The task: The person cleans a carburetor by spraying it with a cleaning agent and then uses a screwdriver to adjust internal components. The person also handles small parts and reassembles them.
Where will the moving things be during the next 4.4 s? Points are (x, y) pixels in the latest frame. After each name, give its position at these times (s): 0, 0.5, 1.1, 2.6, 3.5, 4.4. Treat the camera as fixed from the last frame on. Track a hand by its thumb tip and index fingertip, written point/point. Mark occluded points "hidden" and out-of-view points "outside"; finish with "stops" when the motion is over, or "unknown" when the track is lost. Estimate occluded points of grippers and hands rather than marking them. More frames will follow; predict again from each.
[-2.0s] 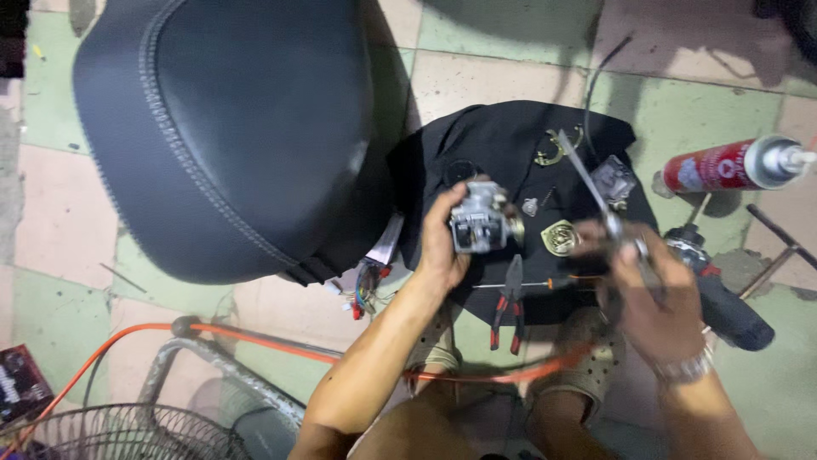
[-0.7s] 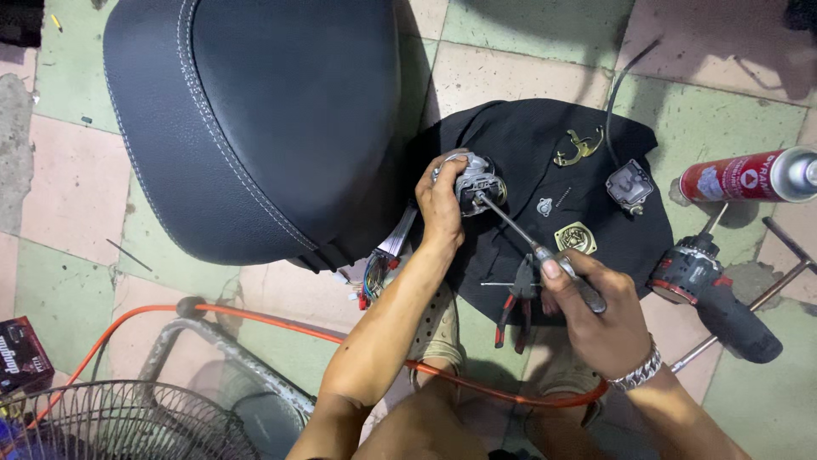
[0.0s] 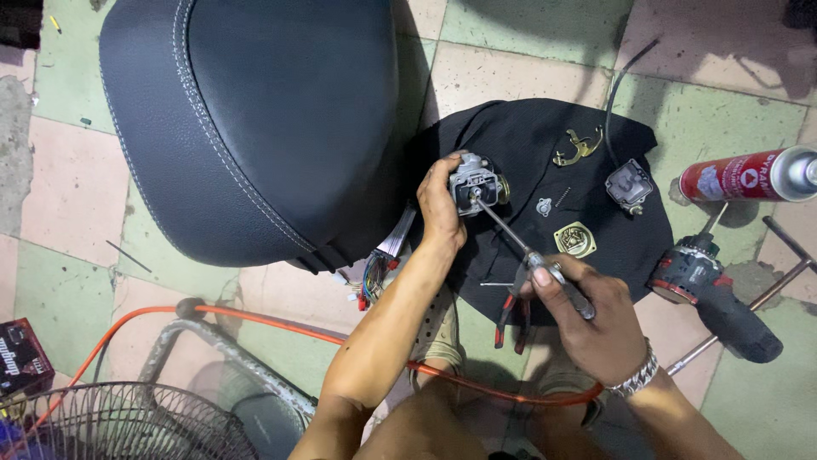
silver carburetor body: (476, 187) (476, 184) (473, 182) (474, 209) (457, 203) (478, 198)
air blow gun with orange hose: (539, 264) (539, 262) (539, 264) (566, 245) (584, 276) (554, 290)
left hand: (449, 161)/(464, 155) (450, 160)/(461, 153) (451, 160)/(462, 151) (467, 199)/(486, 180) (427, 170)/(466, 172) (447, 171)/(476, 174)
right hand: (536, 273)/(529, 282) (536, 272)/(536, 282) (533, 272)/(543, 291) (558, 246)/(553, 282) (592, 279)/(580, 300) (552, 304)/(545, 293)

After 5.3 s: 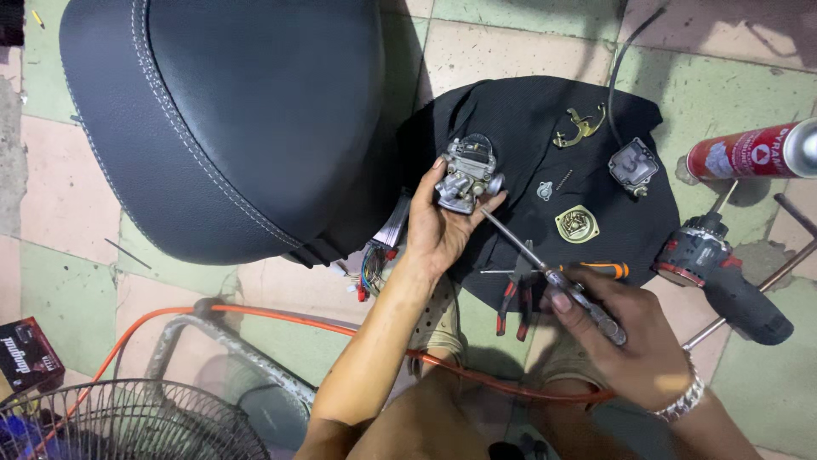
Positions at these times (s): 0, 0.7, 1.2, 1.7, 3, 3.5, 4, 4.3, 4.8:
silver carburetor body: (467, 176) (463, 170) (463, 170) (464, 176) (451, 187) (472, 218) (514, 222) (569, 272) (624, 261)
air blow gun with orange hose: (562, 284) (597, 279) (561, 285) (581, 278) (756, 262) (473, 304) (401, 312) (415, 331) (415, 331)
left hand: (439, 163)/(469, 158) (453, 172)/(461, 154) (449, 163)/(448, 144) (487, 199)/(454, 153) (478, 210)/(447, 150) (504, 247)/(471, 168) (538, 256)/(524, 185) (589, 304)/(592, 229) (559, 194)/(559, 173)
right hand: (557, 299)/(556, 287) (596, 296)/(581, 293) (558, 306)/(562, 280) (576, 293)/(570, 289) (785, 256)/(698, 247) (506, 265)/(484, 260) (437, 342)/(429, 340) (612, 266)/(575, 257) (681, 263)/(623, 239)

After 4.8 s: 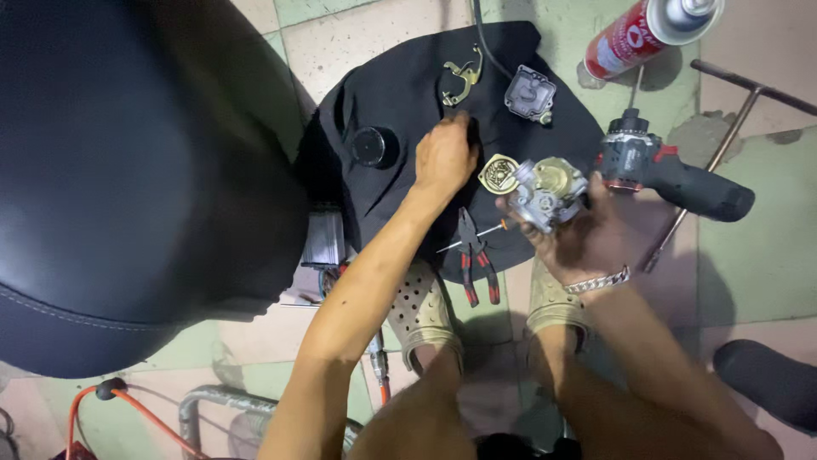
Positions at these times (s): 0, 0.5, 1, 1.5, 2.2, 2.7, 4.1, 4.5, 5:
silver carburetor body: (548, 193) (558, 203) (554, 209) (552, 214) (558, 219) (547, 218) (502, 224) (495, 227) (493, 221)
small silver valve cover: (451, 155) (451, 155) (459, 157) (453, 163) (408, 214) (440, 186) (465, 235) hidden hidden
left hand: (474, 145)/(466, 123) (432, 153)/(429, 137) (463, 172)/(447, 154) (440, 175)/(449, 158) (404, 225)/(407, 209) (430, 202)/(429, 187) (455, 234)/(464, 232) (465, 235)/(465, 228) (471, 228)/(464, 222)
right hand: (603, 174)/(541, 170) (611, 184)/(552, 177) (605, 192)/(555, 187) (602, 196)/(549, 191) (607, 200)/(553, 196) (596, 198)/(542, 196) (546, 192)/(505, 199) (538, 199)/(499, 200) (536, 198)/(500, 195)

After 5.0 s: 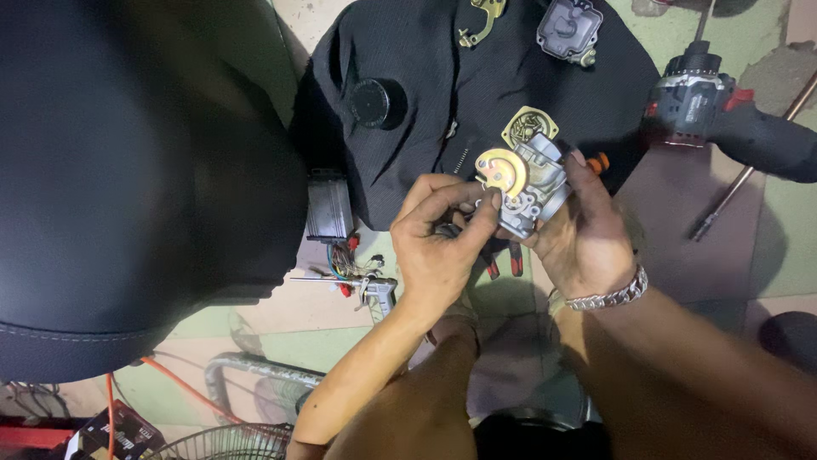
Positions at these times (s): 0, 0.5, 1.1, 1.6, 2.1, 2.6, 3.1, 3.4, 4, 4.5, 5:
silver carburetor body: (523, 187) (524, 190) (527, 183) (546, 184) (579, 175) (548, 175) (584, 168) (583, 161) (564, 310) (566, 287) (586, 168)
small thin coil spring: (461, 158) (461, 158) (461, 158) (461, 158) (497, 177) (533, 196) (415, 159) hidden hidden hidden hidden
small round diaphragm: hidden hidden hidden hidden hidden hidden hidden hidden (418, 26) (447, 80) (485, 152)
left hand: (494, 200)/(486, 192) (499, 213)/(488, 199) (501, 203)/(490, 196) (470, 193)/(469, 183) (477, 163)/(468, 142) (527, 205)/(519, 184) (418, 158)/(421, 149) (455, 151)/(460, 151) (430, 70)/(413, 80) outside (477, 161)/(488, 141)
right hand: (580, 158)/(533, 153) (581, 157)/(529, 154) (587, 151)/(537, 151) (613, 152)/(547, 152) (644, 150)/(582, 145) (604, 154)/(570, 149) (644, 144)/(588, 137) (652, 157)/(592, 142) (612, 297)/(567, 292) (619, 269)/(560, 261) (671, 141)/(578, 135)

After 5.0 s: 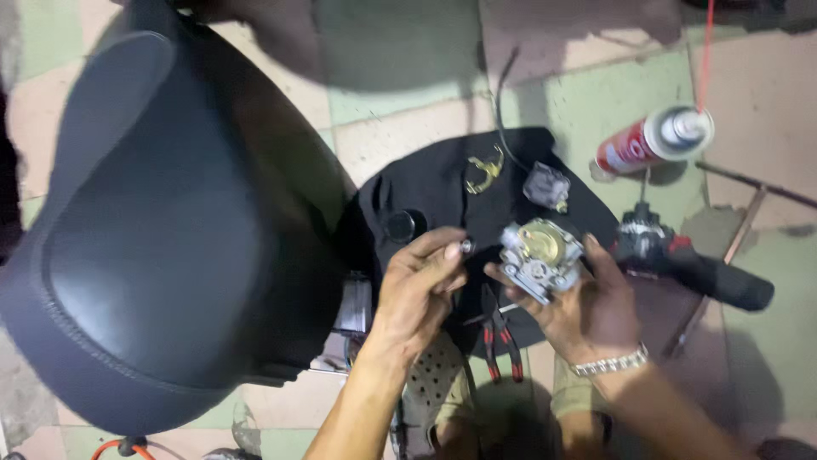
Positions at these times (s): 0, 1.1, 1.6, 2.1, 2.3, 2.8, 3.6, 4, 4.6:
silver carburetor body: (540, 258) (502, 246) (497, 248) (496, 246) (498, 247) (502, 245) (453, 246) stops
small round diaphragm: (466, 245) (503, 280) (501, 281) (501, 281) (500, 281) (471, 273) (436, 264) (433, 267) (441, 264)
left hand: (458, 250)/(467, 237) (493, 280)/(492, 255) (490, 286)/(491, 263) (491, 295)/(488, 262) (493, 296)/(490, 263) (430, 286)/(432, 251) (440, 268)/(430, 257) (440, 273)/(433, 264) (443, 269)/(438, 261)
right hand: (594, 240)/(532, 235) (545, 225)/(518, 224) (539, 227)/(512, 223) (538, 222)/(508, 221) (540, 223)/(508, 224) (545, 215)/(497, 218) (488, 233)/(459, 242) (478, 247)/(458, 250) (459, 286)/(469, 228)

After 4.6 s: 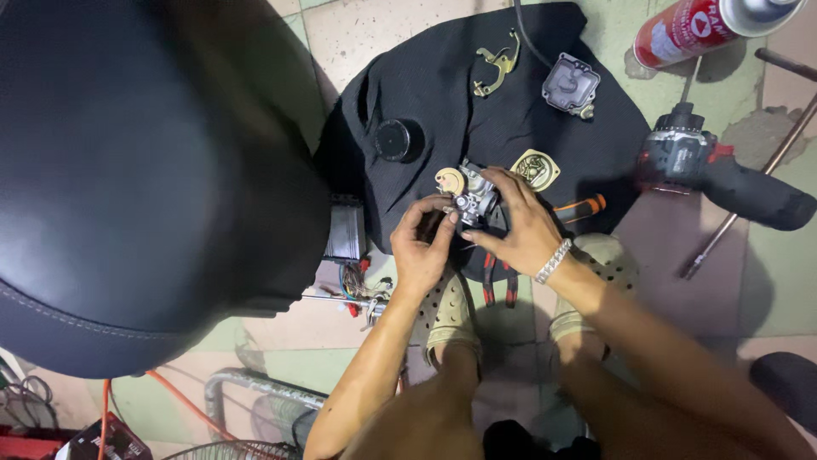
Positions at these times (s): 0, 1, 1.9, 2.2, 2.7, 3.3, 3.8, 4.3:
left hand: (453, 216)/(447, 206) (462, 223)/(455, 211) (473, 220)/(458, 211) (471, 223)/(459, 211) (473, 223)/(459, 211) (470, 224)/(460, 211) (442, 215)/(433, 206) (459, 167)/(456, 155)
right hand: (469, 235)/(486, 170) (477, 233)/(486, 178) (485, 234)/(490, 183) (486, 232)/(494, 182) (485, 232)/(493, 183) (486, 234)/(494, 184) (481, 236)/(497, 183) (479, 236)/(498, 180)

